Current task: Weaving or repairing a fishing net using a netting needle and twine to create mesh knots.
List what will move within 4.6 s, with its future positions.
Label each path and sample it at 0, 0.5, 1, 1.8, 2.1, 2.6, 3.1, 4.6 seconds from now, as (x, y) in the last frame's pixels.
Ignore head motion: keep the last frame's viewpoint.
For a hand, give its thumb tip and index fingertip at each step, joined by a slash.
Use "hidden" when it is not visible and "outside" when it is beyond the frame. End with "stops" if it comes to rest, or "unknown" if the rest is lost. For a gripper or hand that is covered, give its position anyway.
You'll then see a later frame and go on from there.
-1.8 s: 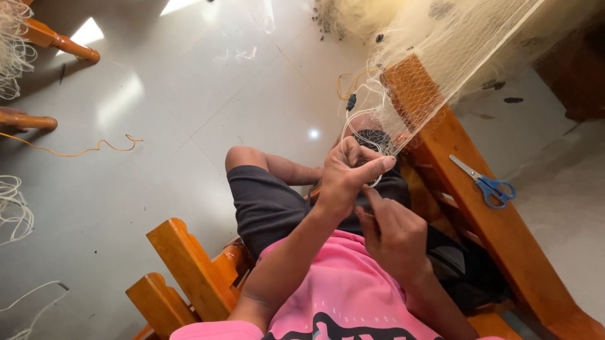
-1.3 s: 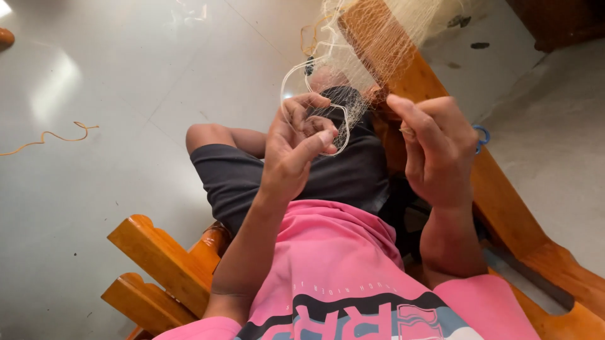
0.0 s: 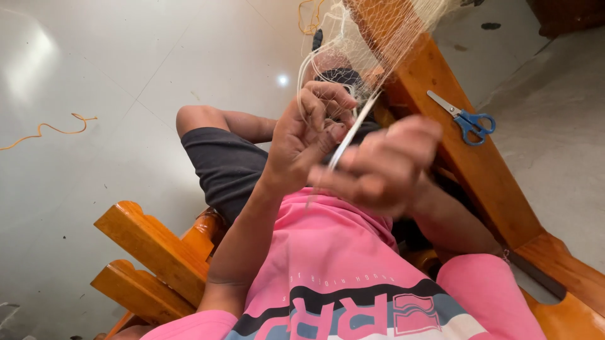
wooden netting needle: (348, 140) (452, 176) (425, 103) (417, 102) (377, 124) (488, 121) (408, 114) (465, 134)
fishing net with white edge cord: (373, 45) (375, 56) (373, 60) (373, 65) (377, 65) (371, 73) stops
left hand: (344, 142)/(314, 129) (344, 115)/(324, 134) (331, 106)/(344, 124) (341, 115)/(335, 133) (339, 106)/(343, 131) (354, 131)/(325, 131) (362, 133)/(330, 133) (358, 127)/(322, 129)
right hand: (312, 167)/(352, 151) (458, 210)/(448, 197) (377, 100)/(380, 105) (378, 112)/(381, 112) (365, 136)/(363, 122) (486, 132)/(502, 126) (379, 98)/(390, 101) (456, 118)/(431, 107)

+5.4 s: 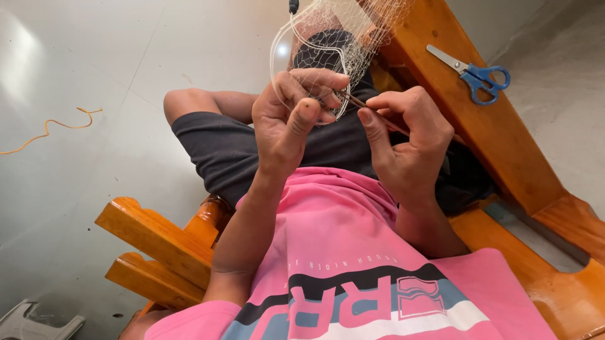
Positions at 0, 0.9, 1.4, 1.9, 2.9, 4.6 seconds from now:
wooden netting needle: (383, 119) (363, 112) (474, 103) (470, 63) (441, 52) hidden
left hand: (311, 103)/(313, 114) (288, 88)/(323, 119) (360, 109)/(325, 117) (347, 108)/(307, 117) (338, 95)/(291, 112) (320, 118)/(277, 118)
right hand: (363, 109)/(371, 107) (355, 109)/(363, 105) (457, 126)/(462, 108) (441, 77)/(453, 52) (404, 54)/(391, 54) (362, 146)/(348, 139)

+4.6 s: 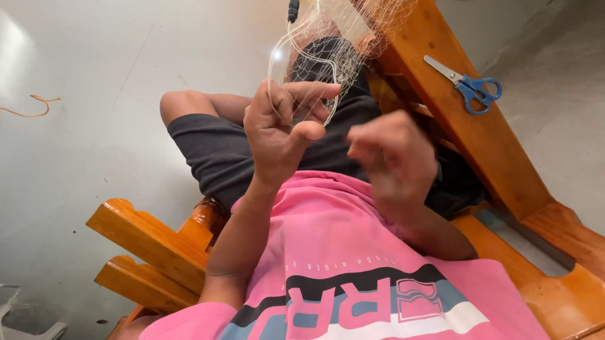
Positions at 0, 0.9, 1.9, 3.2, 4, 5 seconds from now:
wooden netting needle: hidden (383, 121) (380, 110) (453, 186) (368, 164) (409, 147)
fishing net with white edge cord: (345, 42) (353, 47) (354, 51) (359, 49) (345, 59) (341, 50)
left hand: (324, 122)/(281, 122) (338, 115)/(301, 125) (328, 105)/(312, 120) (350, 113)/(314, 127) (339, 112)/(306, 128) (340, 99)/(299, 119)
right hand: (365, 151)/(351, 144) (362, 100)/(362, 98) (366, 98)/(370, 101) (483, 253)/(491, 250) (347, 124)/(349, 121) (368, 129)/(361, 117)

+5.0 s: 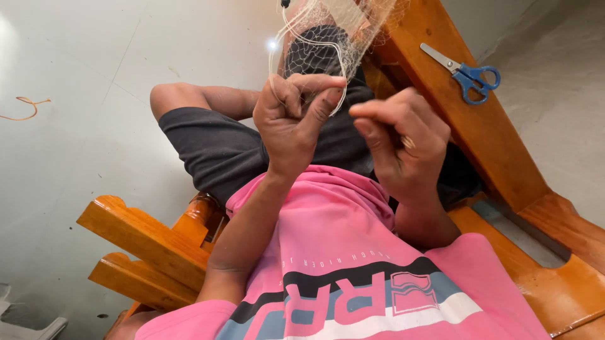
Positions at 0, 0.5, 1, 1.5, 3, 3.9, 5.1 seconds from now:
wooden netting needle: (406, 142) (401, 95) (395, 49) (387, 41) (319, 103) (505, 123) (398, 78)
fishing net with white edge cord: (336, 40) (328, 37) (326, 36) (330, 33) (339, 25) (337, 28) (318, 30)
left hand: (335, 91)/(293, 112) (312, 74)/(287, 102) (314, 73)/(287, 102) (317, 75)/(288, 103) (320, 76)/(291, 103) (312, 74)/(281, 95) (305, 101)/(259, 93)
right hand: (364, 123)/(356, 111) (350, 142)/(337, 125) (363, 46)/(377, 50) (356, 52)/(369, 52) (284, 128)/(312, 127) (546, 154)/(571, 146) (344, 88)/(353, 77)

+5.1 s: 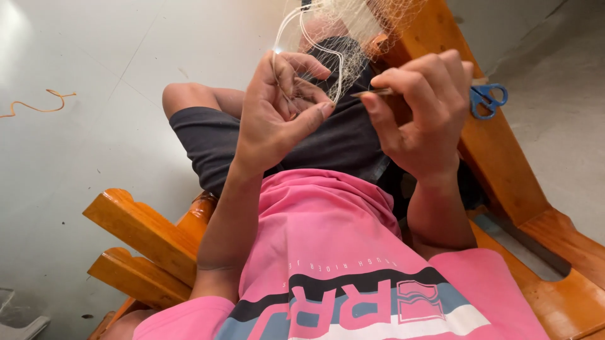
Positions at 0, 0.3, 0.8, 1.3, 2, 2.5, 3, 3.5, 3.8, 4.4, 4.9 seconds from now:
wooden netting needle: (421, 88) (417, 80) (421, 72) (385, 78) (340, 102) (421, 129) (428, 60) (405, 95) (425, 115) (453, 144) (384, 139)
fishing net with white edge cord: (348, 40) (346, 43) (350, 47) (345, 45) (355, 40) (341, 45) (345, 42) (348, 45) (348, 50) (343, 55) (345, 58)
left hand: (328, 106)/(286, 95) (335, 115)/(290, 101) (339, 116)/(296, 106) (335, 115)/(294, 107) (332, 108)/(298, 109) (308, 81)/(288, 105) (325, 80)/(292, 107) (341, 93)/(300, 104) (346, 103)/(301, 110) (347, 103)/(295, 107) (336, 99)/(300, 109)
right hand: (369, 95)/(376, 86) (360, 83)/(376, 84) (351, 84)/(370, 85) (349, 97)/(352, 89) (311, 138)/(313, 132) (348, 169)/(342, 181) (362, 65)/(368, 81) (393, 139)/(395, 124) (379, 127)/(398, 88) (466, 167)/(449, 159) (353, 125)/(352, 106)

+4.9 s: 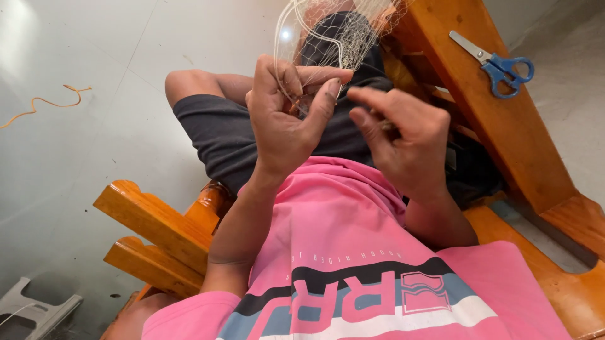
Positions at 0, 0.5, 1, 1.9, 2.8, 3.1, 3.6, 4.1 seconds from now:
wooden netting needle: (388, 126) (414, 98) (410, 82) hidden (379, 92) (373, 97) (457, 102) (337, 115)
fishing net with white edge cord: (342, 36) (339, 39) (345, 37) (348, 26) (354, 27) (353, 25) (363, 20) outside
left hand: (334, 83)/(294, 96) (346, 91)/(288, 96) (348, 89)/(293, 97) (302, 80)/(283, 90) (252, 72)/(295, 105) (245, 72)/(301, 101) (314, 118)/(311, 98) (275, 137)/(311, 94)
right hand: (353, 111)/(353, 90) (378, 95)/(366, 91) (381, 69)/(364, 77) (385, 171)/(340, 132) (360, 87)/(362, 77) (358, 89)/(361, 80) (361, 62)/(366, 78) (333, 132)/(316, 113)

